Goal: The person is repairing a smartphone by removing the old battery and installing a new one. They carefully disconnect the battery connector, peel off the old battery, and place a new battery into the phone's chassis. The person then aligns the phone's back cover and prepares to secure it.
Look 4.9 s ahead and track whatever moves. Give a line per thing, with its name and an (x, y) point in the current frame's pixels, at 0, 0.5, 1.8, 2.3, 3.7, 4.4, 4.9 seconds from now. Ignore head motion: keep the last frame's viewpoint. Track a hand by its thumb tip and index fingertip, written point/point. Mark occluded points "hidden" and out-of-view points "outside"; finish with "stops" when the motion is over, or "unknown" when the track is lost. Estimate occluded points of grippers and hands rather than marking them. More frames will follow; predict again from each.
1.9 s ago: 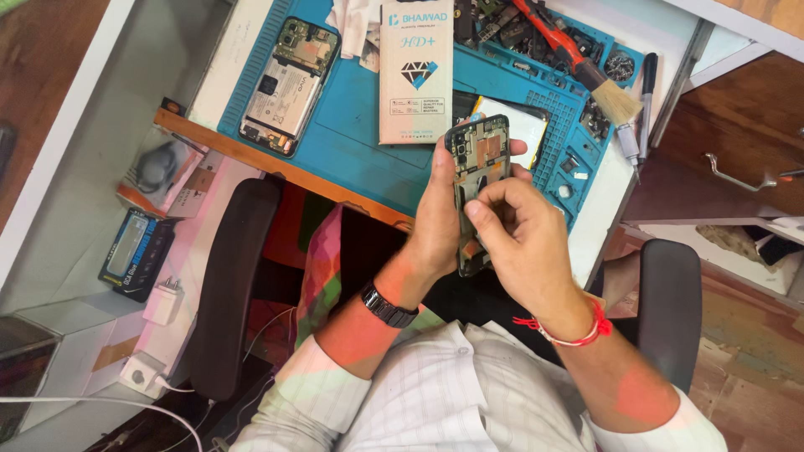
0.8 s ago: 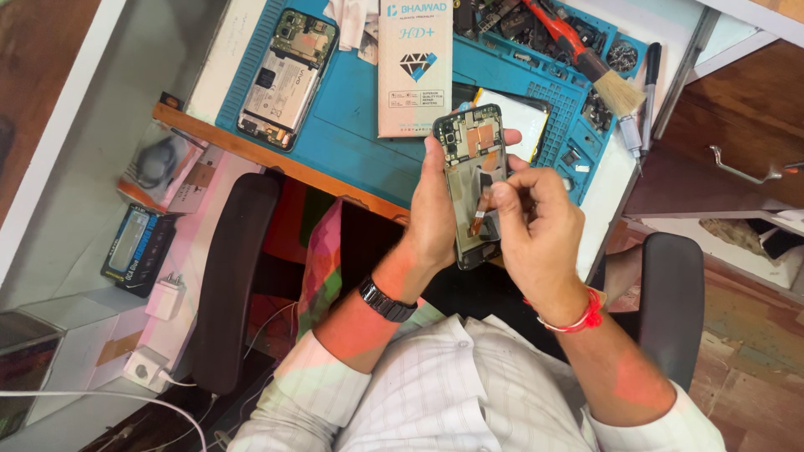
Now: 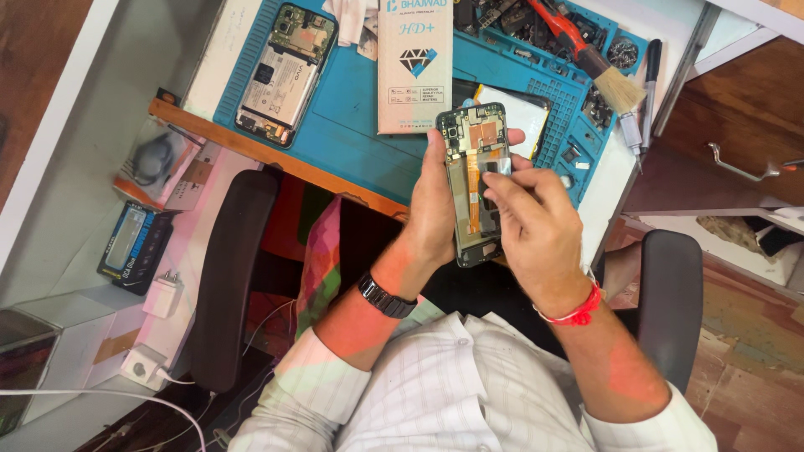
right hand: (492, 190)/(488, 174) (492, 209)/(492, 177) (501, 205)/(492, 176) (493, 228)/(492, 184) (490, 236)/(496, 187) (500, 220)/(501, 188) (498, 215)/(530, 188)

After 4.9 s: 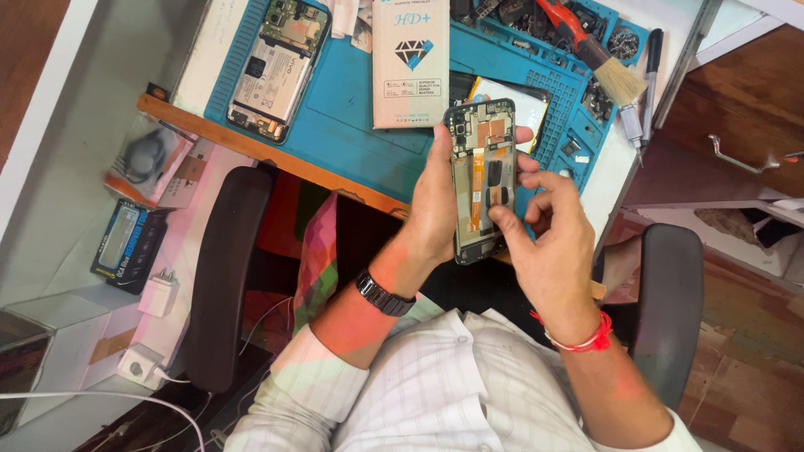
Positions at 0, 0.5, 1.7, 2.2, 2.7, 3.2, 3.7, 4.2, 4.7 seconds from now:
left hand: (434, 121)/(522, 128) (434, 121)/(525, 132) (431, 130)/(489, 111) (437, 122)/(519, 124) (438, 130)/(497, 113) (444, 127)/(512, 124) (442, 127)/(524, 135) stops
right hand: (498, 210)/(530, 183) (525, 223)/(540, 192) (480, 209)/(499, 147) (504, 191)/(507, 173) (507, 201)/(510, 187) (508, 197)/(501, 177) (504, 195)/(498, 172) (502, 208)/(501, 173) (506, 214)/(501, 172)

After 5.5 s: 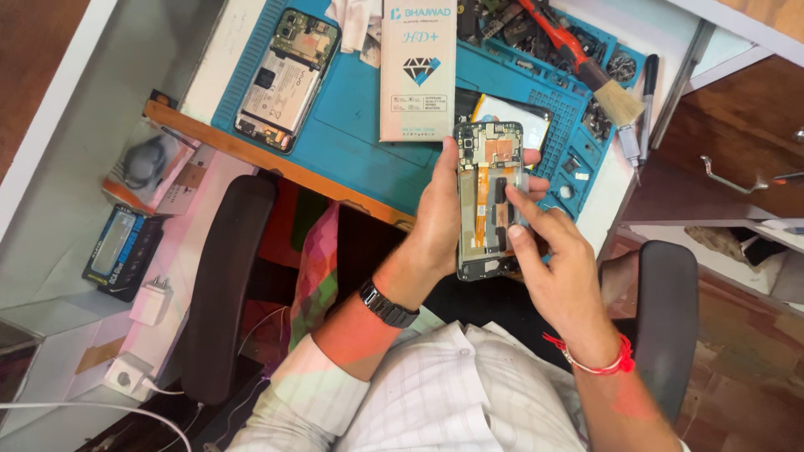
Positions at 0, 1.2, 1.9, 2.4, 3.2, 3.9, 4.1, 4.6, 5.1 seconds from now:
left hand: (444, 139)/(530, 152) (446, 139)/(527, 153) (443, 150)/(485, 124) (446, 150)/(489, 121) (450, 149)/(517, 151) (449, 151)/(501, 137) (450, 152)/(511, 150) (451, 147)/(510, 149) (437, 137)/(521, 151)
right hand: (515, 231)/(511, 191) (486, 230)/(506, 179) (480, 200)/(500, 174) (481, 203)/(485, 171) (481, 196)/(484, 175) (480, 200)/(488, 176) (481, 197)/(486, 178) (496, 196)/(490, 171) (490, 261)/(477, 243)

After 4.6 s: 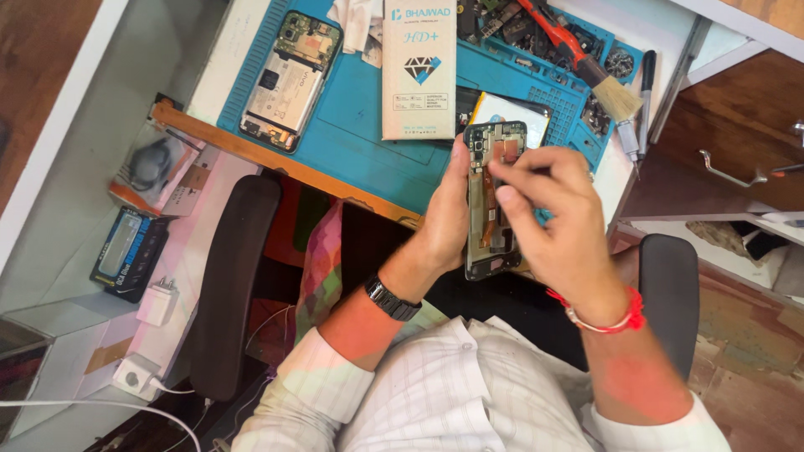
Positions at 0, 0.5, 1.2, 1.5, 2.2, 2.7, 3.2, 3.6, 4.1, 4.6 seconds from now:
opened smartphone chassis: (495, 200) (488, 195) (490, 196) (492, 197) (493, 197) (496, 200) (496, 198) (481, 196) (412, 177) (423, 177)
white phone battery with yellow edge: (513, 117) (513, 117) (513, 117) (513, 117) (513, 117) (513, 117) (513, 117) (513, 117) (503, 125) (548, 90)
left hand: (455, 143)/(514, 144) (441, 133)/(525, 147) (446, 133)/(525, 146) (449, 136)/(524, 144) (455, 138)/(520, 147) (460, 137)/(522, 147) (464, 139)/(522, 148) (434, 136)/(517, 148) (348, 134)/(416, 109) (369, 126)/(432, 116)
right hand: (501, 191)/(495, 166) (495, 256)/(482, 238) (497, 224)/(484, 208) (506, 213)/(484, 191) (516, 199)/(488, 178) (514, 208)/(493, 178) (515, 199)/(496, 172) (569, 163)/(562, 131) (507, 161)/(511, 107) (573, 98)/(568, 84)

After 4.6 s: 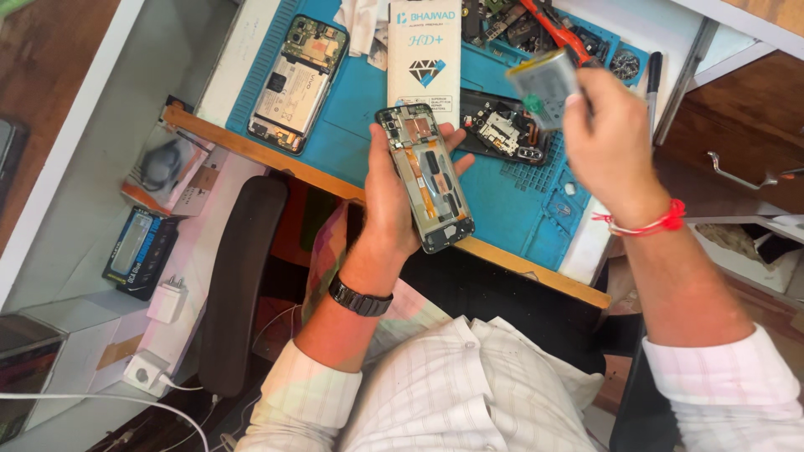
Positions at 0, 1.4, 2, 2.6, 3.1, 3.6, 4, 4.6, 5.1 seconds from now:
opened smartphone chassis: (425, 177) (474, 182) (476, 182) (461, 185) (461, 181) (484, 190) (496, 199) stops
white phone battery with yellow edge: (549, 90) (507, 205) (485, 198) (467, 200) (467, 195) (486, 209) (493, 218) stops
left hand: (371, 126)/(434, 117) (420, 139)/(467, 105) (423, 144)/(465, 104) (404, 135)/(488, 126) (409, 130)/(491, 124) (493, 177)/(496, 128) (507, 192)/(503, 136) stops
right hand: (575, 98)/(570, 84) (481, 217)/(514, 170) (461, 210)/(489, 167) (465, 213)/(470, 170) (457, 209)/(473, 163) (515, 194)/(511, 172) (520, 170)/(530, 138) stops

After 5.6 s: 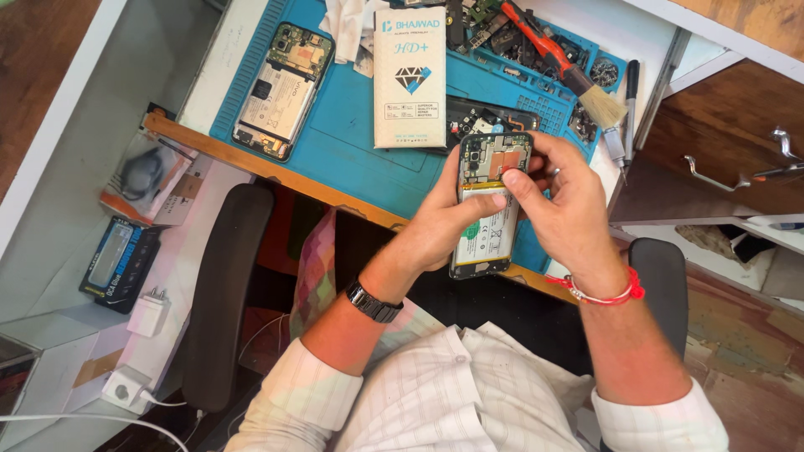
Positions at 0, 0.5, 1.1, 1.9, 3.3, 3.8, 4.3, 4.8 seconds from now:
opened smartphone chassis: (489, 205) (489, 204) (493, 207) (513, 221) (503, 187) (491, 222) (486, 229) (486, 229)
white phone battery with yellow edge: (486, 225) (487, 224) (489, 227) (507, 241) (508, 209) hidden hidden hidden
left hand: (501, 198)/(494, 142) (501, 199)/(493, 143) (504, 200)/(497, 141) (485, 186)/(502, 170) (486, 169)/(483, 155) (473, 189)/(437, 111) (480, 182)/(460, 148) (485, 185)/(465, 153)
right hand: (507, 175)/(516, 138) (509, 174)/(510, 138) (510, 178)/(521, 143) (535, 217)/(546, 190) (465, 271)/(517, 201) (524, 267)/(496, 224) (522, 228)/(514, 210) (511, 223)/(507, 218)

